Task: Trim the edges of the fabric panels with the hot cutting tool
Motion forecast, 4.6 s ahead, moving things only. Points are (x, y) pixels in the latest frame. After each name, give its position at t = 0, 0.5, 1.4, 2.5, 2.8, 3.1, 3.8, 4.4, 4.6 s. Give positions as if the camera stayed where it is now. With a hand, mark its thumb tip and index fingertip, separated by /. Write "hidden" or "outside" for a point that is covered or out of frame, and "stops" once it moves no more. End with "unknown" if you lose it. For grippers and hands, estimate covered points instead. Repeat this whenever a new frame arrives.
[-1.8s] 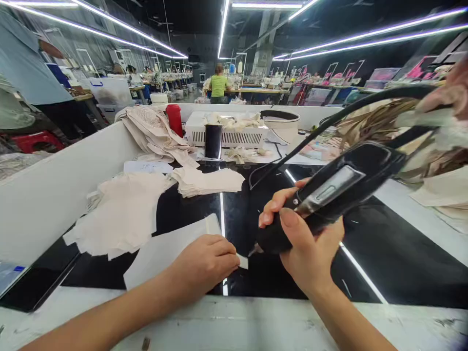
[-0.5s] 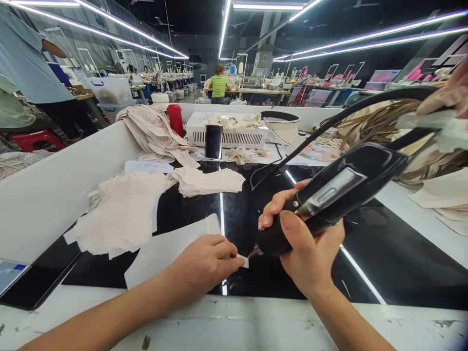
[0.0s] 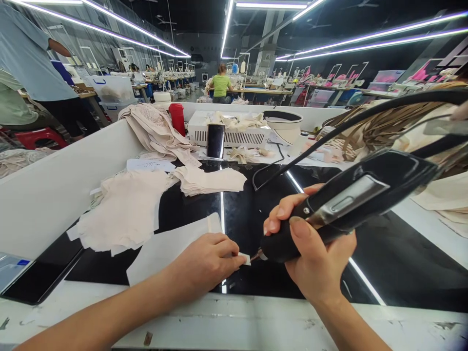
black hot cutting tool: (345, 205) (343, 206) (325, 200) (321, 207) (312, 209) (318, 209) (341, 189) (327, 186) (319, 186)
cream fabric panel: (175, 249) (177, 245) (183, 251) (182, 248) (184, 247) (184, 247) (223, 244) (210, 270) (208, 271)
left hand: (239, 260)/(247, 260) (231, 249)/(235, 256) (234, 253)/(235, 265) (232, 251)/(233, 260) (234, 250)/(235, 259) (234, 251)/(234, 259) (221, 233)/(223, 241) (220, 242)/(220, 245) (232, 253)/(235, 242)
right hand: (283, 211)/(304, 193) (286, 212)/(306, 196) (277, 200)/(301, 186) (279, 203)/(304, 185) (269, 207)/(295, 190) (278, 208)/(305, 189) (290, 193)/(317, 182) (280, 187)/(300, 183) (274, 190)/(295, 183)

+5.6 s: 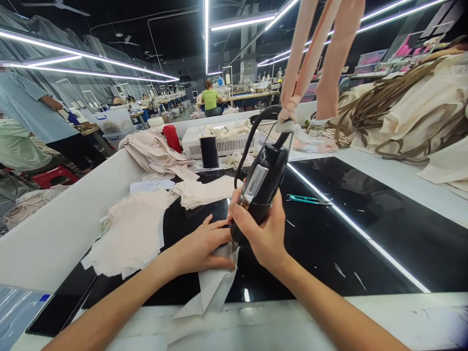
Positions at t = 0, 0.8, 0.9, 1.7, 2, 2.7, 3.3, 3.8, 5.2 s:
black hot cutting tool: (258, 191) (267, 188) (266, 188) (268, 197) (278, 193) (283, 196) (283, 212) (247, 177) (261, 180)
cream fabric panel: (212, 283) (211, 283) (211, 284) (209, 287) (223, 284) (211, 284) (210, 288) (215, 290) (208, 293)
left hand: (234, 268)/(239, 250) (230, 269)/(228, 256) (229, 270)/(228, 256) (231, 268)/(233, 254) (220, 269)/(224, 272) (209, 243)/(227, 242) (209, 251)/(221, 255) (215, 256)/(224, 257) (213, 254)/(224, 256)
right hand: (226, 204)/(246, 196) (237, 196)/(253, 193) (238, 196)/(252, 194) (233, 209)/(250, 198) (241, 203)/(261, 192) (247, 211)/(262, 194) (253, 219)/(271, 198) (219, 188)/(237, 175) (230, 194)/(248, 179)

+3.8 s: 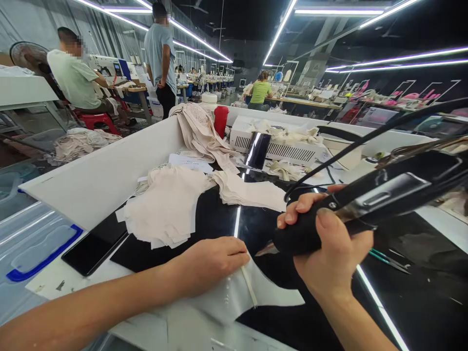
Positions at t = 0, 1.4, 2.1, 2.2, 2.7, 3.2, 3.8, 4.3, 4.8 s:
black hot cutting tool: (366, 205) (393, 217) (357, 219) (357, 220) (359, 223) (418, 244) (430, 261) (401, 247) (376, 238)
cream fabric panel: (230, 294) (226, 297) (228, 303) (228, 303) (229, 304) (235, 301) (268, 294) stops
left hand: (238, 260)/(247, 265) (240, 259)/(250, 266) (238, 269)/(247, 278) (238, 270)/(248, 277) (240, 272)/(249, 276) (239, 270)/(252, 277) (250, 284)/(257, 292) (249, 284)/(261, 294) (244, 283)/(258, 291)
right hand: (312, 203)/(330, 193) (336, 219)/(353, 205) (313, 222)/(325, 209) (312, 223)/(323, 213) (311, 223)/(326, 217) (361, 239)/(377, 226) (377, 264)/(393, 241) (349, 249)/(361, 234) (331, 240)/(348, 232)

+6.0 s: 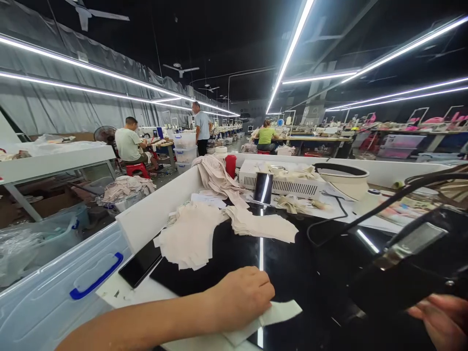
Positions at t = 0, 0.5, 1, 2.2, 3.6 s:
cream fabric panel: (265, 317) (265, 267) (262, 222) stops
left hand: (271, 306)/(262, 303) (264, 223)/(268, 221) (250, 205)/(246, 201) (203, 217)/(199, 212) (199, 202)/(197, 202)

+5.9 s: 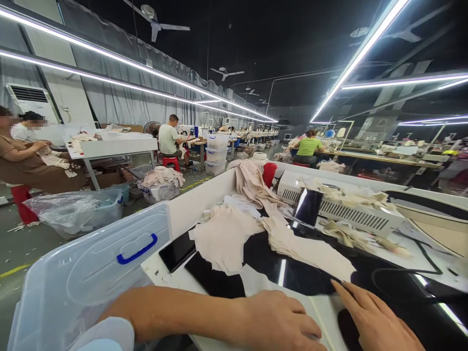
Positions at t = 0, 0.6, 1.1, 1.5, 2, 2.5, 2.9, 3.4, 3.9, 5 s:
cream fabric panel: (292, 304) (288, 306) (291, 312) (296, 319) stops
right hand: (363, 319)/(326, 282) outside/(370, 324) outside outside outside outside outside outside outside outside

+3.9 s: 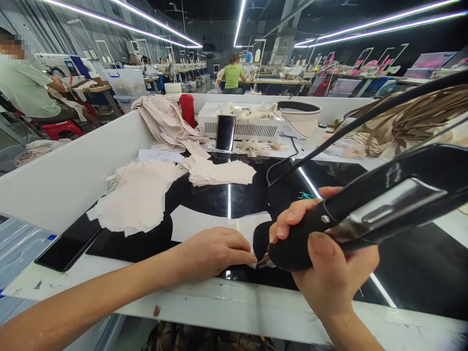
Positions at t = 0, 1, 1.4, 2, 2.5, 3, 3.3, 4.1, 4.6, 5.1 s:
black hot cutting tool: (369, 210) (369, 205) (365, 206) (368, 209) (422, 181) (404, 186) (403, 190) (399, 190) (402, 185) (388, 185)
cream fabric panel: (217, 228) (217, 229) (216, 229) (217, 229) (214, 240) (206, 238) stops
left hand: (245, 257)/(256, 267) (246, 258)/(256, 267) (245, 258)/(255, 267) (238, 253)/(255, 260) (229, 266)/(250, 282) (267, 246)/(265, 244) (268, 249)/(263, 245) (268, 242)/(257, 252) stops
right hand: (305, 224)/(323, 193) (310, 217)/(328, 189) (304, 214)/(323, 189) (300, 222)/(320, 194) (345, 186)/(366, 170) (335, 193)/(350, 182) (333, 197)/(352, 182) (335, 194)/(356, 181) (336, 187)/(362, 174) (329, 187)/(351, 179)

